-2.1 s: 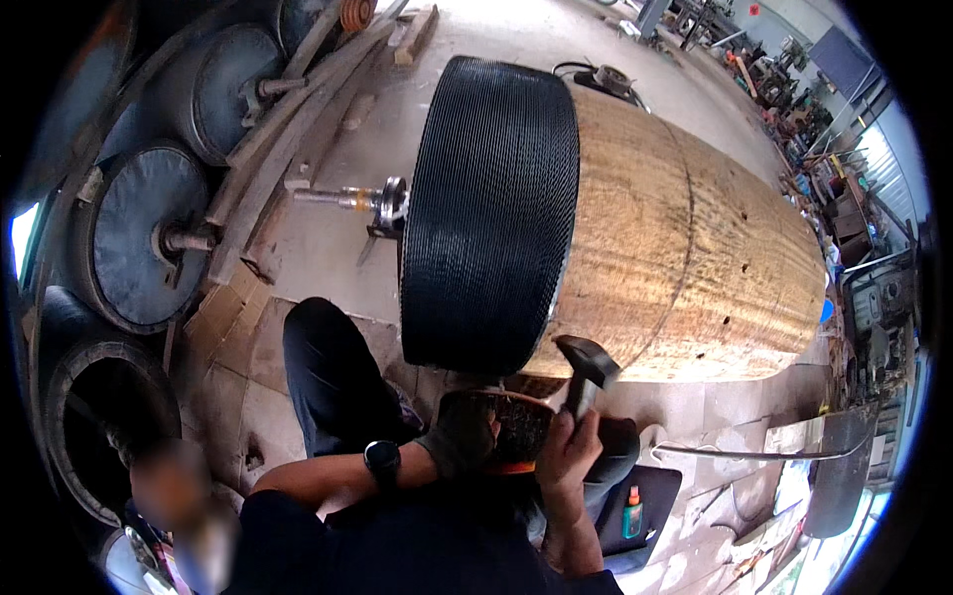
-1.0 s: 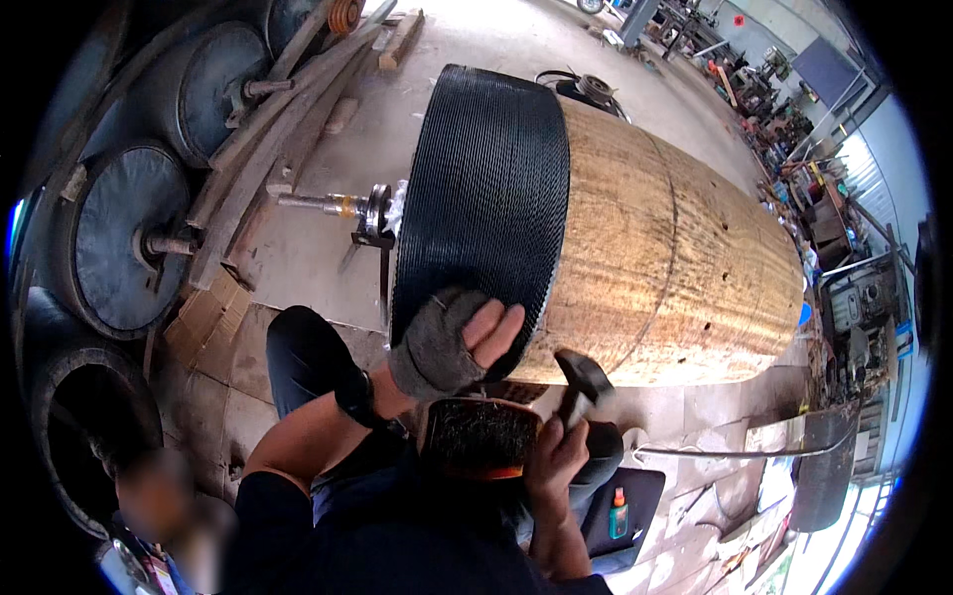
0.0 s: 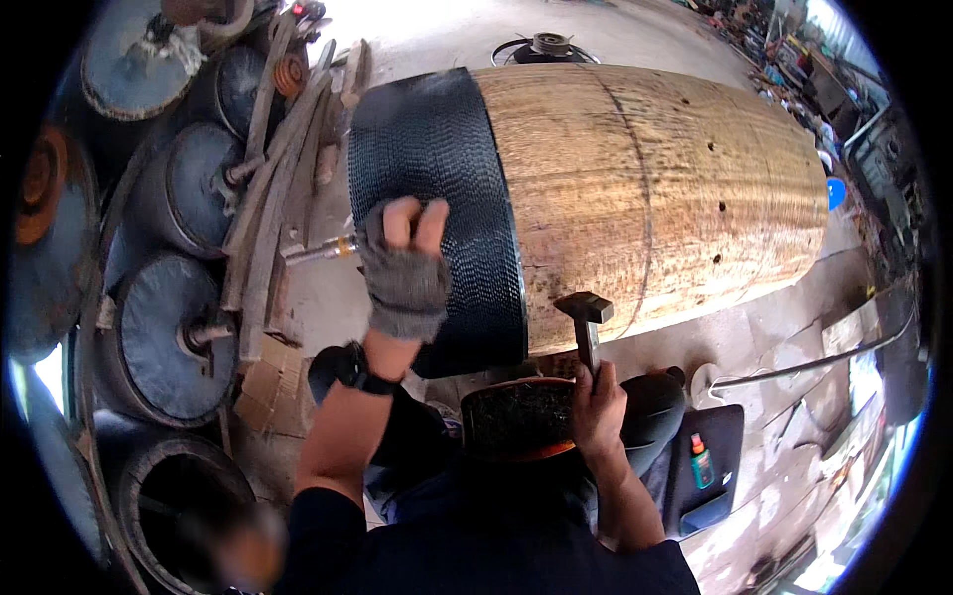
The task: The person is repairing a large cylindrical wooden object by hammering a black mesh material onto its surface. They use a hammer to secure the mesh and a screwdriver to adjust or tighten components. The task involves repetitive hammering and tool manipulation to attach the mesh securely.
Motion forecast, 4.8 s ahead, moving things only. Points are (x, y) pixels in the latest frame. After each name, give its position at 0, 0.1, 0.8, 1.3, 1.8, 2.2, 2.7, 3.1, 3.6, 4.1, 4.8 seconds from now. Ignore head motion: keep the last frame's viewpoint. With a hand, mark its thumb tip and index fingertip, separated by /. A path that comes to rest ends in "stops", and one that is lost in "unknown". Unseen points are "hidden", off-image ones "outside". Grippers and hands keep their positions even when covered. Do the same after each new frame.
steel hammer with wooden handle: (587, 330) (586, 330) (570, 349) (626, 392) (581, 348) (603, 352) (652, 404) (597, 343) (609, 355) (601, 345) (585, 369)
large wooden cylinder with black toothed band: (581, 211) (581, 213) (581, 213) (581, 213) (581, 213) (581, 213) (581, 213) (581, 213) (581, 213) (589, 210) (591, 242)
left hand: (437, 231)/(444, 198) (487, 278)/(501, 254) (529, 318)/(528, 269) (535, 397)/(522, 354) (529, 456)/(524, 444) (536, 449)/(530, 441) (543, 444)/(534, 440) (546, 440)/(538, 441) (523, 376)/(521, 366) (470, 276)/(473, 252) (532, 358)/(543, 334)
right hand: (582, 367)/(588, 374) (580, 370)/(589, 373) (572, 384)/(576, 379) (588, 396)/(592, 391) (578, 383)/(582, 382) (594, 392)/(589, 396) (596, 403)/(596, 400) (586, 377)/(592, 378) (597, 392)/(599, 394) (587, 379)/(601, 377) (580, 407)/(590, 402)

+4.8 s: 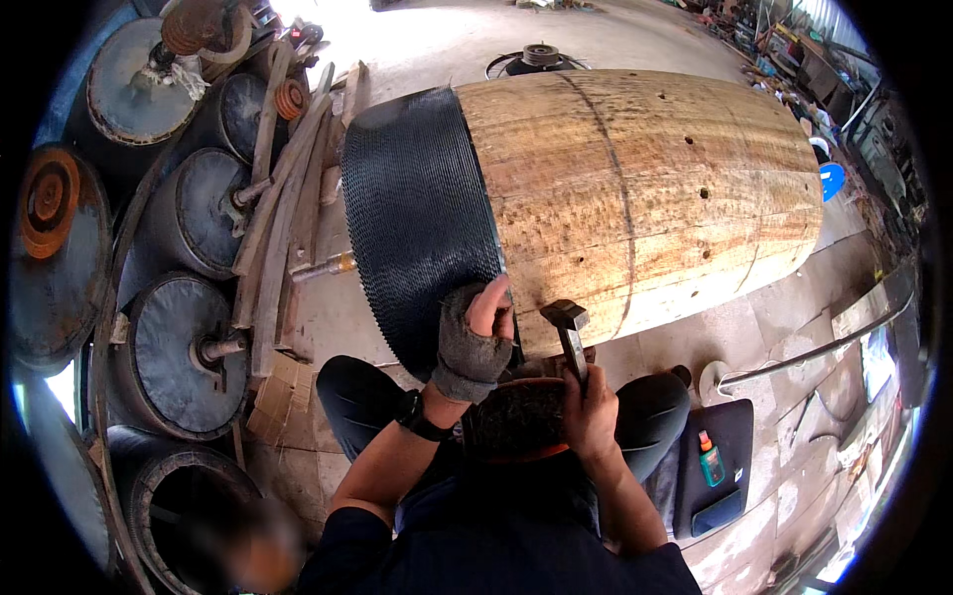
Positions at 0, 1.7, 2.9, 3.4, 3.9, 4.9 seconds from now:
steel hammer with wooden handle: (570, 336) (569, 338) (597, 339) (611, 343) (572, 353) (585, 376)
large wooden cylinder with black toothed band: (572, 213) (572, 213) (574, 208) (577, 217) (575, 239) (575, 239)
left hand: (506, 315)/(509, 279) (540, 441)/(537, 437) (455, 277)/(455, 256) (452, 264)/(457, 239) (515, 351)/(519, 322) (518, 379)/(503, 340)
right hand: (568, 377)/(579, 372) (561, 378)/(561, 382) (576, 372)/(591, 374) (594, 386)/(586, 390) (569, 394)/(577, 394) (572, 416)/(580, 401)

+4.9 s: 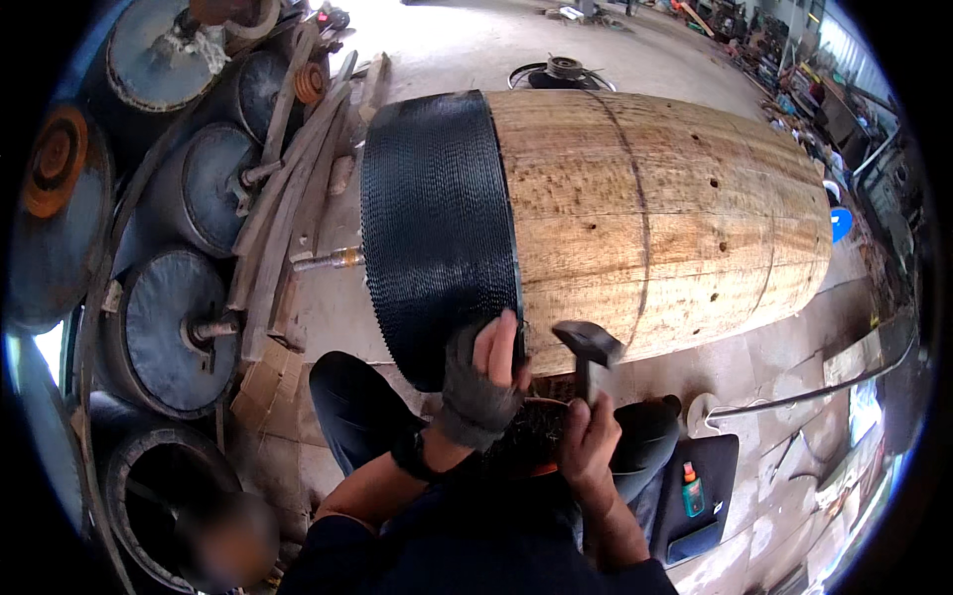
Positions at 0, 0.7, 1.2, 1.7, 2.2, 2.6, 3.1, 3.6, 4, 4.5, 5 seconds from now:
steel hammer with wooden handle: (588, 361) (641, 396) (573, 343) (613, 377) (613, 366) (588, 341) (583, 361) (565, 368) (570, 371) (558, 369) (638, 428)
large wooden cylinder with black toothed band: (585, 231) (585, 231) (585, 231) (582, 217) (586, 217) (584, 226) (587, 250) stops
left hand: (519, 358)/(507, 310) (518, 451)/(513, 444) (490, 349)/(493, 331) (476, 270)/(481, 251) (470, 257)/(475, 233) (466, 243)/(471, 217) (488, 303)/(500, 279) (516, 352)/(527, 307) (528, 343)/(522, 291) (516, 458)/(513, 429) (524, 455)/(520, 450)
right hand: (573, 404)/(581, 388) (592, 414)/(583, 418) (567, 383)/(580, 396) (590, 407)/(586, 416) (579, 388)/(590, 393) (574, 379)/(587, 383) (574, 399)/(586, 396) (559, 411)/(569, 406) (562, 413)/(574, 405) (556, 409)/(564, 409) (579, 425)/(577, 424)

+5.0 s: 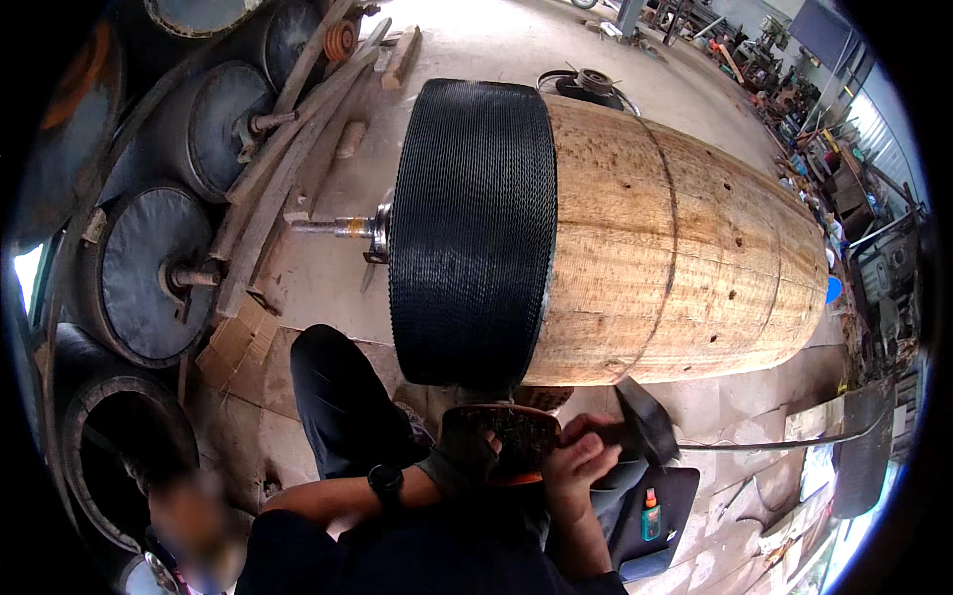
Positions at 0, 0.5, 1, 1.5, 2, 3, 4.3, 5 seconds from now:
steel hammer with wooden handle: (634, 428) (569, 355) (622, 402) (585, 356) (635, 404) (572, 380) stops
large wooden cylinder with black toothed band: (599, 241) (597, 237) (600, 240) (602, 236) (608, 247) (605, 261) stops
left hand: (500, 446)/(496, 440) (498, 312)/(514, 294) (505, 274)/(516, 256) (501, 264)/(518, 242) (496, 237)/(519, 226) (551, 346)/(569, 305) (514, 478)/(511, 469) (506, 316)/(514, 304)
right hand: (575, 418)/(571, 418) (562, 392)/(564, 397) (587, 425)/(584, 426) (568, 392)/(577, 389) (594, 406)/(594, 399) (559, 413)/(568, 408) (571, 417)/(571, 417) (560, 414)/(569, 412)

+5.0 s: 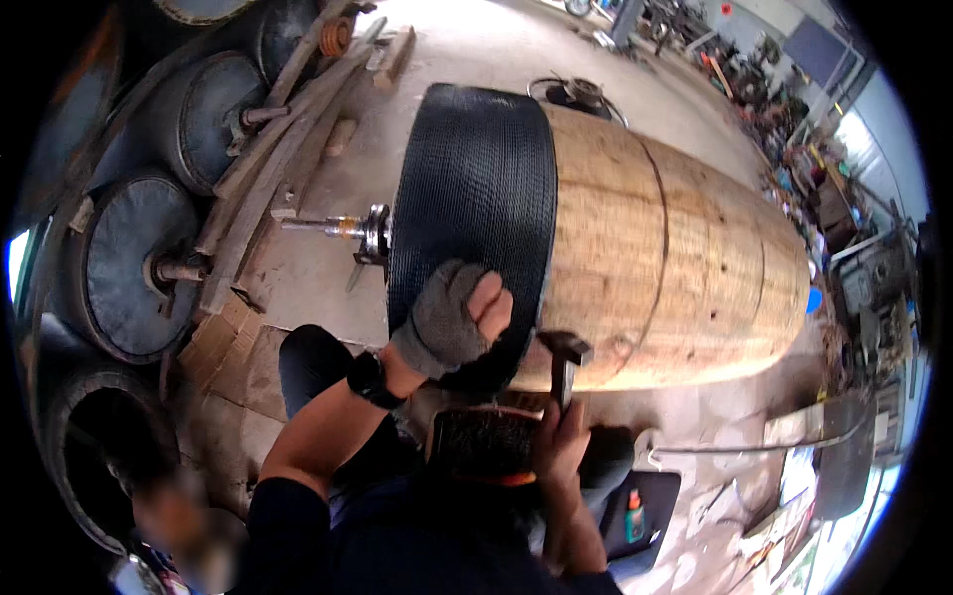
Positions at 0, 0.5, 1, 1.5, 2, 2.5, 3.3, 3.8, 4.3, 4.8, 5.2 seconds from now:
steel hammer with wooden handle: (563, 367) (618, 412) (565, 362) (559, 372) (557, 371) (558, 363) (564, 368) (563, 370) (558, 370) (561, 374) (569, 389)
large wooden cylinder with black toothed band: (594, 248) (598, 247) (595, 266) (579, 275) stops
left hand: (498, 302)/(508, 289) (504, 291)/(525, 273) (485, 250)/(521, 231) (518, 338)/(552, 299) (520, 329)/(550, 280) (537, 330)/(548, 275) (532, 333)/(548, 270) (530, 338)/(544, 273) (523, 334)/(548, 279) (513, 330)/(547, 285) (478, 315)/(490, 286)
right hand: (547, 406)/(557, 404) (571, 419)/(581, 409) (552, 394)/(563, 395) (549, 410)/(554, 412) (544, 411)/(553, 409) (551, 407)/(565, 398) (551, 410)/(565, 405) (551, 411)/(563, 404) (548, 413)/(558, 407) (550, 416)/(557, 413) (556, 429)/(556, 430)

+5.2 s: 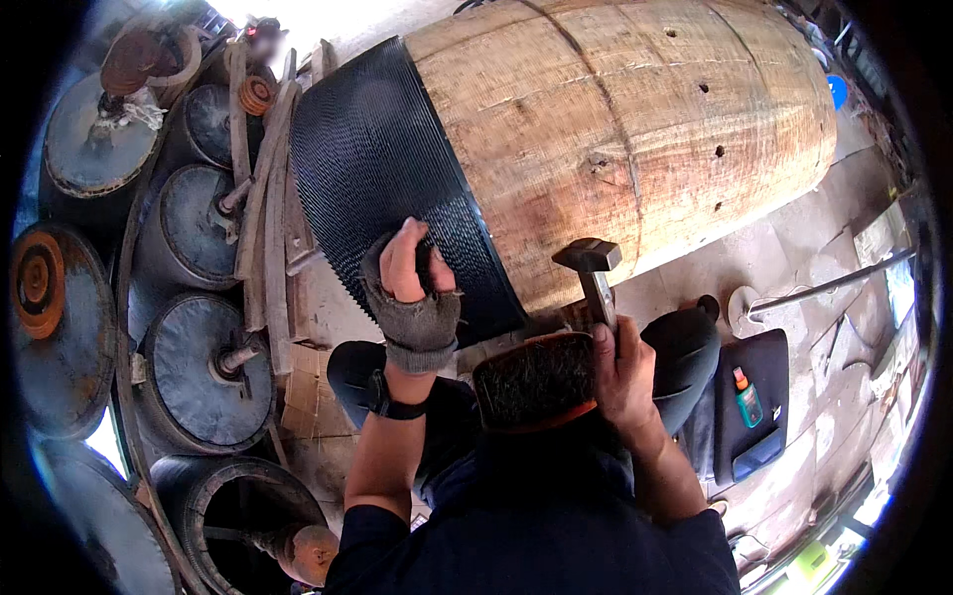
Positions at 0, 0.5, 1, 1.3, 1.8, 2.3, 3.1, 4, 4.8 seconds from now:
steel hammer with wooden handle: (594, 278) (602, 284) (592, 294) (585, 294) (571, 265) (573, 265) (564, 255) (587, 259) (576, 249)
large wooden cylinder with black toothed band: (554, 152) (555, 170) (555, 175) (553, 167) (554, 155) (557, 148) (551, 145) (554, 139) (553, 137)
left hand: (433, 252)/(411, 221) (422, 228)/(422, 195) (423, 212)/(421, 181) (424, 219)/(420, 184) (501, 265)/(459, 226) (502, 262)/(458, 230) (506, 267)/(461, 236) (505, 262)/(468, 228) (503, 258)/(469, 224)
right hand: (598, 330)/(603, 331) (605, 336)/(610, 339) (596, 345)/(601, 344) (591, 347)/(598, 341) (577, 321)/(586, 309) (573, 311)/(583, 298) (573, 310)/(587, 308) (585, 301)/(590, 304) (586, 309)/(592, 307)

